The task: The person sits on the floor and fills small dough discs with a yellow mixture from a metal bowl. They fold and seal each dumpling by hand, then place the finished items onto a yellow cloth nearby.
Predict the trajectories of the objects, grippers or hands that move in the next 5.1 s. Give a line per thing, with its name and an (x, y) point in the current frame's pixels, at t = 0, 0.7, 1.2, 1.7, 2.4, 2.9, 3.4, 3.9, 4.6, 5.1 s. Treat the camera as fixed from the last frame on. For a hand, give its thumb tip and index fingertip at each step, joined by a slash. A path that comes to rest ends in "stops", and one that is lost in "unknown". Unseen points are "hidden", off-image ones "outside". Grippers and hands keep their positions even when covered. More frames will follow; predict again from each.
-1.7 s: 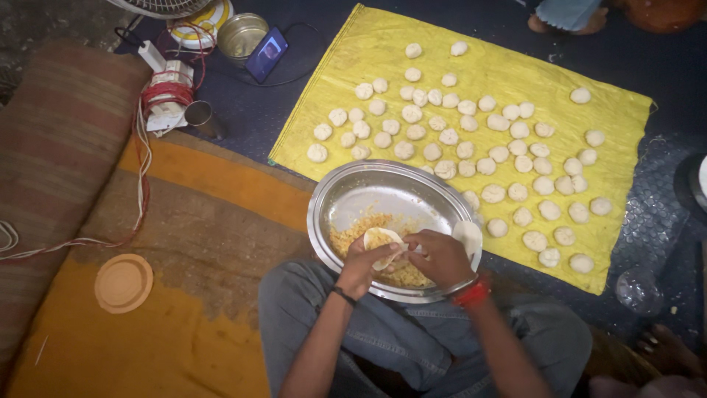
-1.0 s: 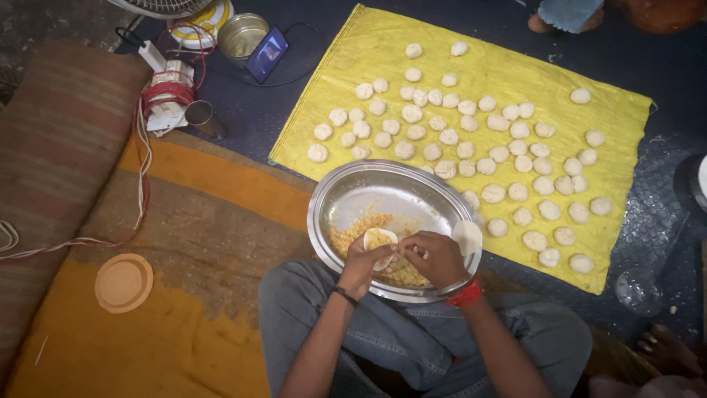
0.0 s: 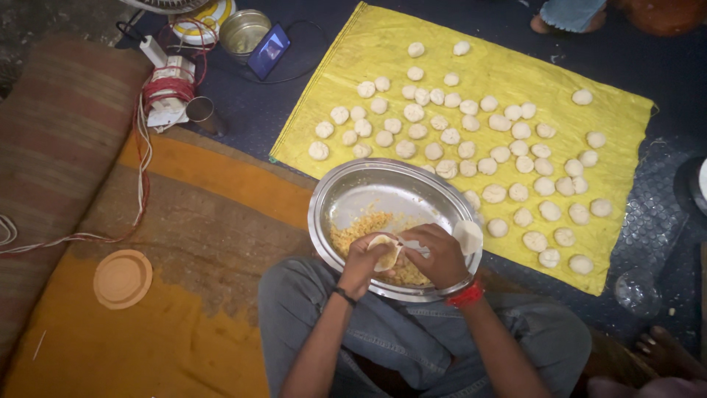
dough dumpling with yellow filling: (384, 251) (386, 251) (384, 249) (387, 254) (386, 252) (387, 250) (387, 249) (389, 246) (391, 244) (392, 233)
left hand: (388, 245)/(395, 240) (391, 247)/(399, 240) (385, 240)/(391, 235) (388, 249)/(396, 242) (389, 249)/(393, 240) (388, 246)/(392, 241) (387, 247)/(391, 240) (385, 242)/(393, 234) (382, 241)/(387, 228) (381, 240)/(388, 220)

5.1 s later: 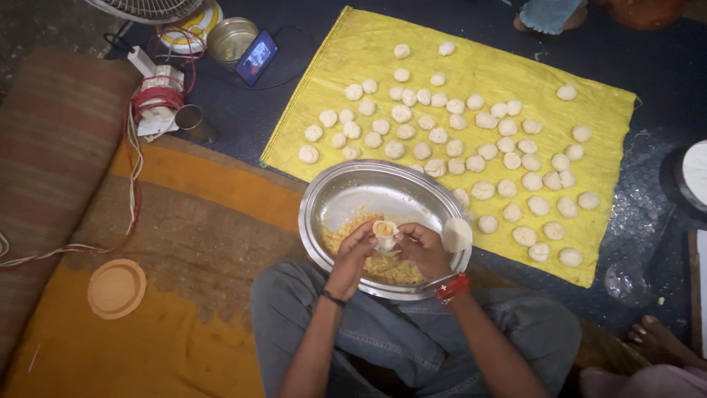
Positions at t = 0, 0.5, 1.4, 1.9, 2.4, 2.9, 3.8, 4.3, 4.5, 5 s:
dough dumpling with yellow filling: (384, 233) (378, 241) (377, 242) (382, 247) (376, 247) (378, 248) (379, 238) (381, 237) stops
left hand: (374, 240)/(380, 220) (374, 239)/(381, 225) (375, 239)/(378, 230) (378, 243)/(384, 239) (377, 241)/(379, 237) (373, 242)/(382, 238) (376, 239)/(375, 224) (380, 240)/(378, 227) (386, 244)/(383, 225) (387, 246)/(381, 224)
right hand: (399, 236)/(394, 233) (390, 245)/(389, 238) (390, 245)/(390, 237) (390, 245)/(390, 237) (385, 251)/(387, 238) (385, 247)/(384, 242) (391, 244)/(392, 235) stops

